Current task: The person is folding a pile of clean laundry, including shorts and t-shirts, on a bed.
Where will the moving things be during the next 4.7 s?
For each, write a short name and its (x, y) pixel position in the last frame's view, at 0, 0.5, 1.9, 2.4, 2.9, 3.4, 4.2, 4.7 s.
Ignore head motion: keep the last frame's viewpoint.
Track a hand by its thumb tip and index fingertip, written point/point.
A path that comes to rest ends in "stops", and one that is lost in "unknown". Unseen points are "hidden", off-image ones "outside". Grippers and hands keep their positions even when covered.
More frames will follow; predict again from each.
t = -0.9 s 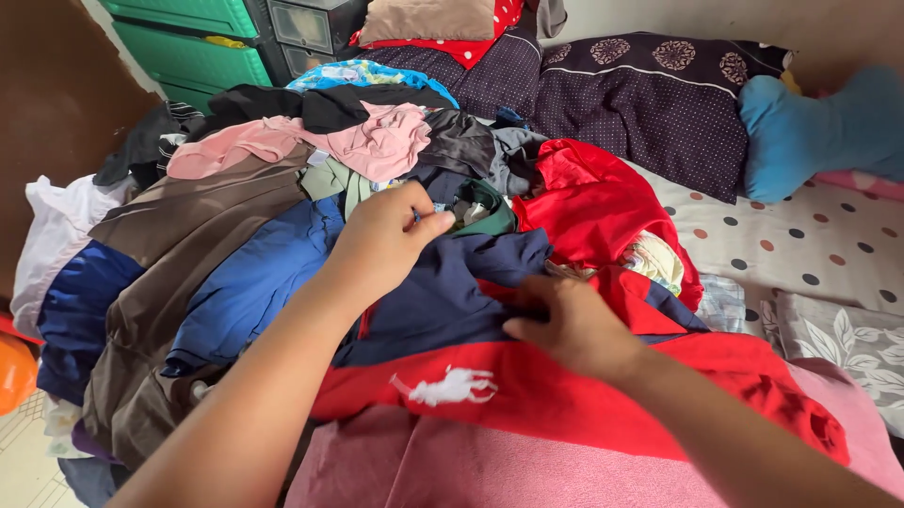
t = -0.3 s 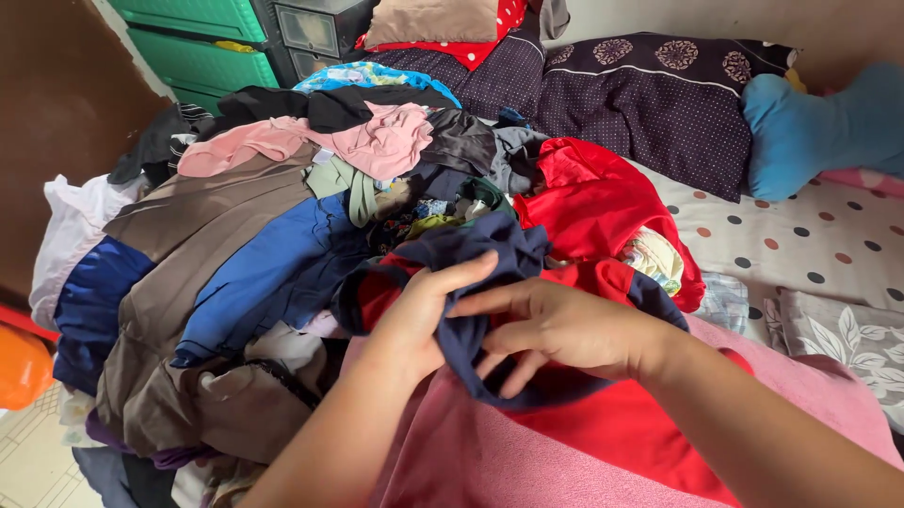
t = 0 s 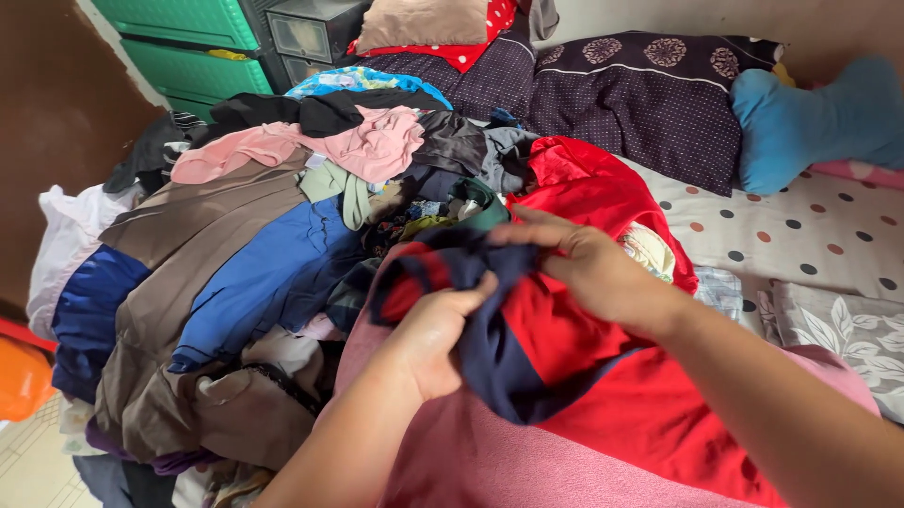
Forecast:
red and navy shorts: (565, 346) (534, 326) (524, 298) (562, 76) (536, 236) (536, 162) (525, 163) (533, 276)
left hand: (484, 269)/(512, 278) (485, 233)/(531, 239) (328, 210)/(352, 215) outside (352, 163)/(365, 186) (253, 20)/(296, 60) (257, 24)/(272, 28) (326, 247)/(336, 246)
right hand: (543, 268)/(498, 237) (569, 299)/(568, 313) (670, 213)/(653, 220) (822, 14)/(781, 17) (719, 183)/(702, 200) (813, 80)/(783, 102) (759, 81)/(755, 77) (728, 268)/(718, 271)

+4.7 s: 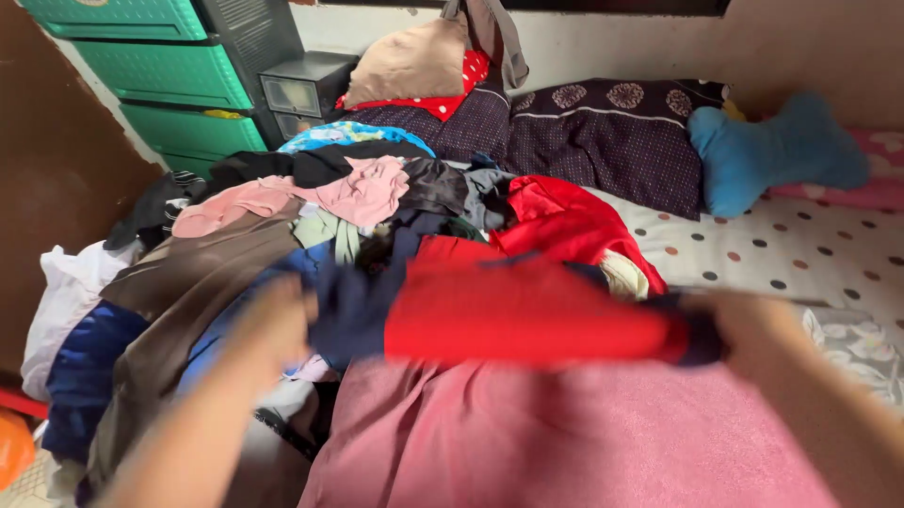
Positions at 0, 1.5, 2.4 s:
red and navy shorts: (508, 308) (504, 378) (510, 372)
left hand: (308, 289)/(318, 288) (441, 367)/(411, 327) (424, 311)/(411, 307)
right hand: (690, 290)/(682, 293) (560, 379)/(557, 335) (566, 336)/(564, 302)

